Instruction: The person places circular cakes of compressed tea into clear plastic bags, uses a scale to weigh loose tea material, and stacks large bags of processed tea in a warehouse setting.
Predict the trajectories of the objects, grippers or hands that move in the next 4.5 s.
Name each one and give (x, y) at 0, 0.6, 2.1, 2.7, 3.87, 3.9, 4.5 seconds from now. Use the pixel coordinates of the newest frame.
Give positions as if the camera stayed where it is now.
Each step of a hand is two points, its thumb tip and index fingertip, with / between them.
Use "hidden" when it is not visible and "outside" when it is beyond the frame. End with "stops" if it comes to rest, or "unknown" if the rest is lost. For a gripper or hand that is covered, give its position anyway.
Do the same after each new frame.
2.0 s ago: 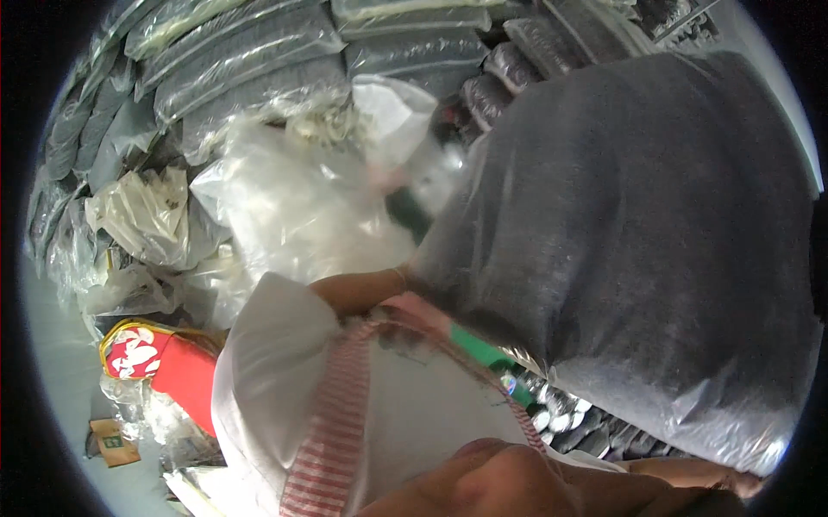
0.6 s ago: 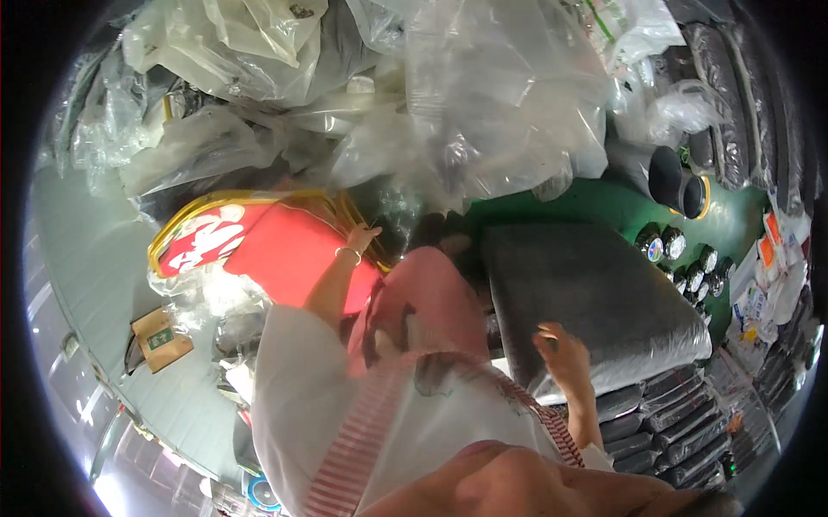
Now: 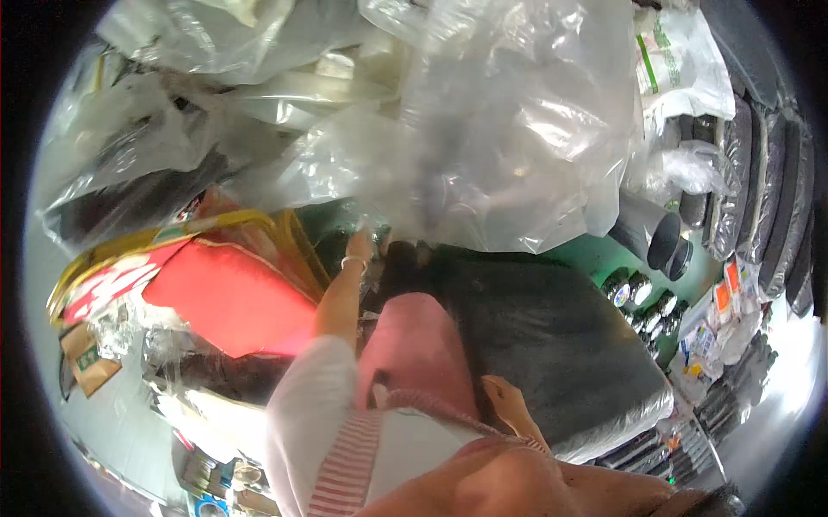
large clear bag of dark tea: (556, 349) hidden hidden (569, 394) (552, 360) (553, 364) (537, 394)
crumpled clear plastic scrap: (369, 222) (371, 413) hidden hidden hidden hidden hidden
left hand: (368, 242)/(358, 230) (373, 420)/(389, 413) unknown
right hand: (488, 384)/(486, 377) (384, 397)/(359, 375) (372, 253)/(372, 226) (490, 430)/(515, 448) (417, 403)/(416, 391) (404, 402)/(404, 390) (482, 422)/(479, 407)

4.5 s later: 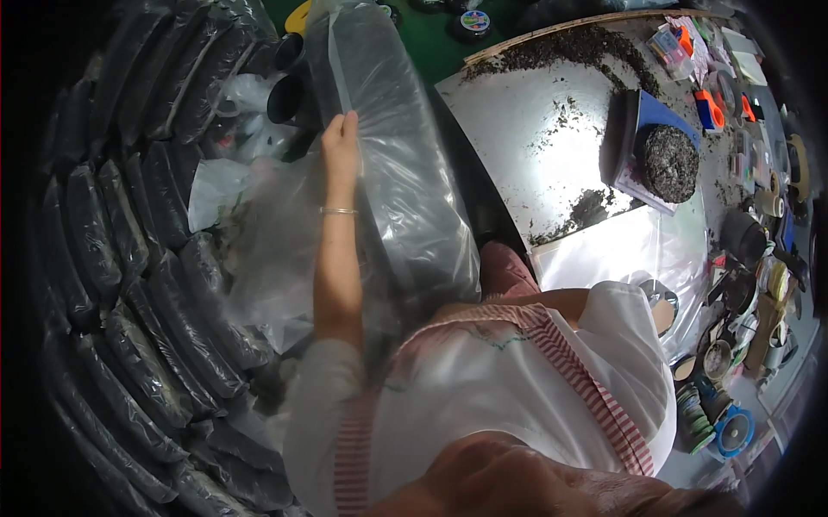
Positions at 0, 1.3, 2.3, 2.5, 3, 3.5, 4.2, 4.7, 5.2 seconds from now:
large clear bag of dark tea: (395, 174) (419, 171) (417, 168) (419, 162) (426, 158) (410, 137) stops
long stack of dark tea sheets: hidden hidden (426, 180) (426, 180) (426, 180) (444, 185) (451, 176) (463, 182) (505, 177)
left hand: (353, 114)/(350, 136) (407, 130)/(408, 148) (372, 158)/(365, 160) (301, 160)/(299, 165) (430, 240)/(421, 239) (408, 148)/(411, 145) (400, 112)/(421, 113) (422, 128)/(441, 134) (434, 165)/(445, 167)
right hand: (388, 261)/(392, 256) (420, 159)/(414, 139) (463, 116)/(459, 111) (515, 82)/(524, 83) (512, 235)/(507, 230) (503, 207)/(497, 197) (472, 120)/(469, 120) (504, 223)/(485, 138) (573, 140)/(561, 140)

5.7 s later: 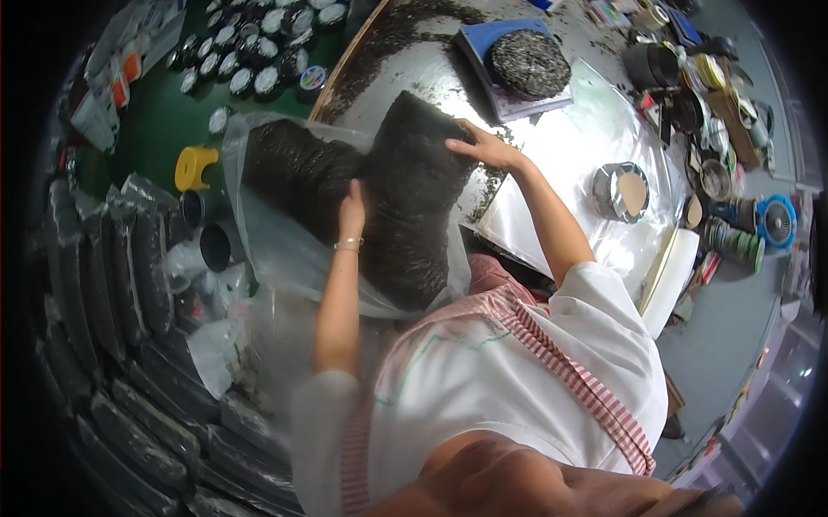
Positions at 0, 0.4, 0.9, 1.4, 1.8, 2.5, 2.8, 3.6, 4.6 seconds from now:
long stack of dark tea sheets: (411, 181) (420, 179) (430, 164) (406, 158) (406, 158) (406, 158) (406, 158) (442, 155) (435, 145)
left hand: (360, 179)/(361, 190) (386, 176)/(376, 156) (441, 176)/(440, 145) (481, 288)/(480, 280) (448, 288)/(445, 290) (491, 252)/(485, 253) (495, 269)/(488, 265) (459, 149)/(472, 133) (468, 122)/(452, 109)
right hand: (448, 146)/(457, 124) (467, 136)/(465, 143) (456, 116)/(452, 129) (518, 223)/(504, 209) (583, 340)/(579, 348) (585, 337)/(581, 343) (588, 336)/(584, 340) (557, 220)/(551, 205) (558, 63)/(553, 62)

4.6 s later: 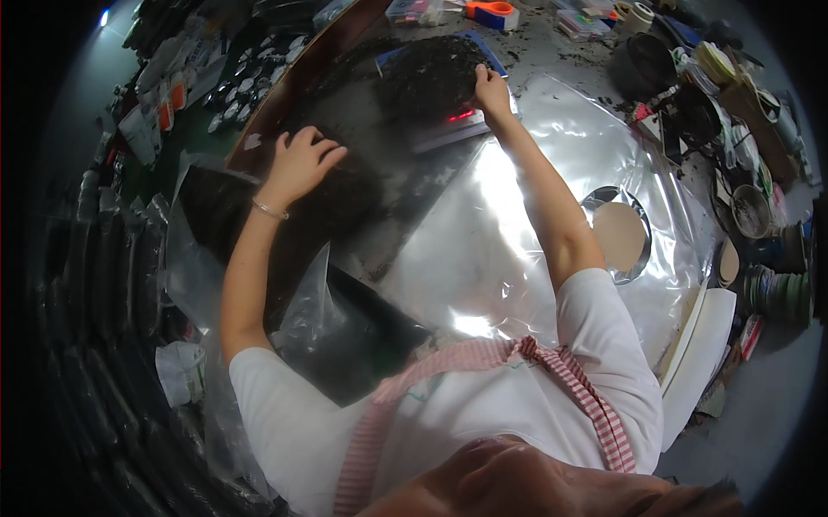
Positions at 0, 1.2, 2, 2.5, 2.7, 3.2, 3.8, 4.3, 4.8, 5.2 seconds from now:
round dark tea cake: (431, 78) (424, 61) (430, 61) (429, 56) (421, 58) (586, 177) (619, 234) (593, 229) (600, 228) (607, 230)
left hand: (340, 154)/(332, 145) (404, 134)/(373, 94) (437, 100)/(445, 60) (442, 80)/(435, 58) (412, 46)/(405, 35) (548, 190)/(556, 176) (566, 248)/(600, 243) (576, 245)/(584, 227) (509, 190)/(514, 177) (430, 101)/(428, 62)
right hand: (480, 69)/(483, 74) (522, 323)/(512, 316) (530, 316)/(520, 312) (533, 311)/(522, 306) (534, 314)/(524, 309) (572, 240)/(593, 193) (643, 267)/(646, 256) (580, 268)/(592, 210) (593, 251)/(598, 212) (538, 302)/(535, 291)

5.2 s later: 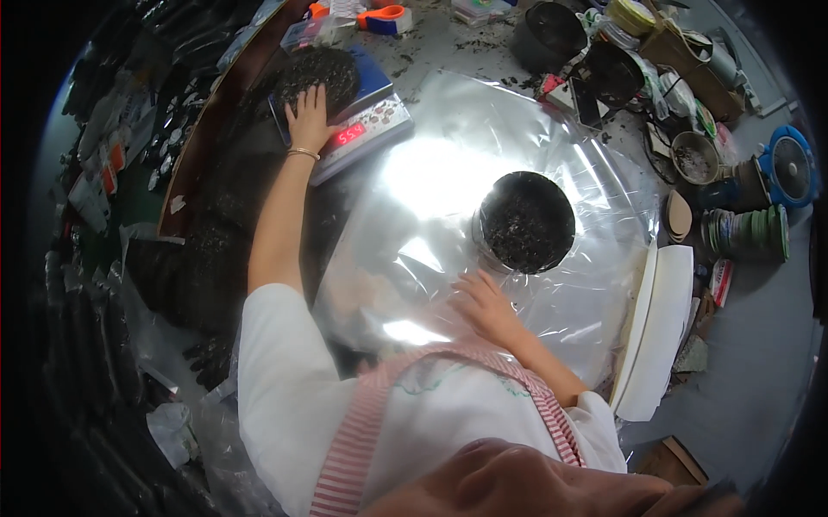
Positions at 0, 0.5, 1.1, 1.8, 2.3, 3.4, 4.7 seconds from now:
round dark tea cake: (317, 81) (551, 203) (545, 223) (531, 211) (531, 190) (538, 223) (500, 249)
left hand: (333, 123)/(324, 84) (490, 215)/(527, 218) (512, 199)/(508, 155) (471, 167)/(489, 163) (496, 140)/(510, 131) (501, 191)/(519, 171) (481, 266)/(475, 225)
right hand: (463, 306)/(458, 297) (599, 197)/(605, 164) (568, 218)/(585, 199) (525, 227)/(535, 194) (485, 244)/(488, 203) (508, 225)/(517, 192) (491, 241)/(489, 210)

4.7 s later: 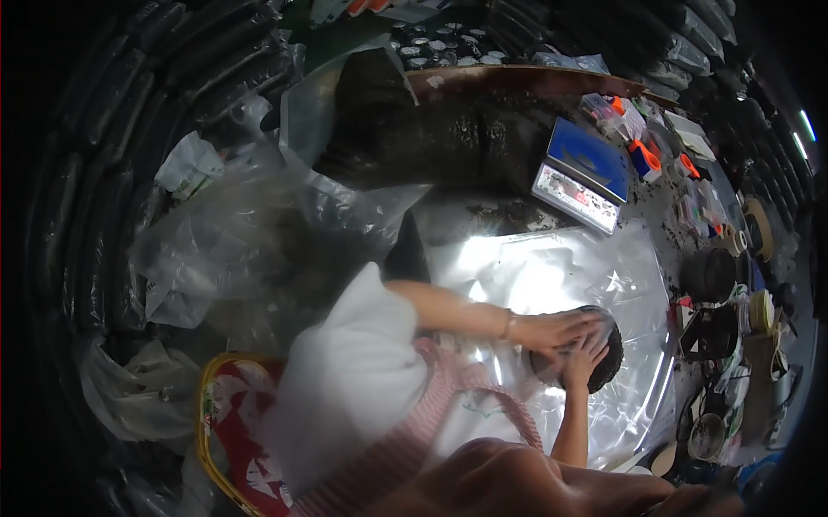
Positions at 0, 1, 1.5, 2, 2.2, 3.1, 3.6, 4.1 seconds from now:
round dark tea cake: (582, 349) (589, 351) (580, 345) (588, 345) (591, 342) (593, 336) (593, 333) (582, 352)
clear plastic wrapping sheet: (576, 339) (591, 346) (584, 347) (592, 345) (596, 343) (602, 336) (601, 343) (590, 363)
left hand: (565, 346)/(590, 318) (572, 355)/(593, 355) (585, 352)/(577, 351) (599, 317)/(613, 296) (600, 313)/(628, 309) (583, 326)/(611, 319) (593, 340)/(603, 329) (583, 350)/(593, 347)
right hand: (566, 344)/(586, 326) (586, 342)/(588, 332) (607, 349)/(620, 339) (618, 346)/(635, 337) (613, 341)/(625, 327) (588, 338)/(590, 339) (609, 505)/(607, 509) (563, 500)/(567, 499)

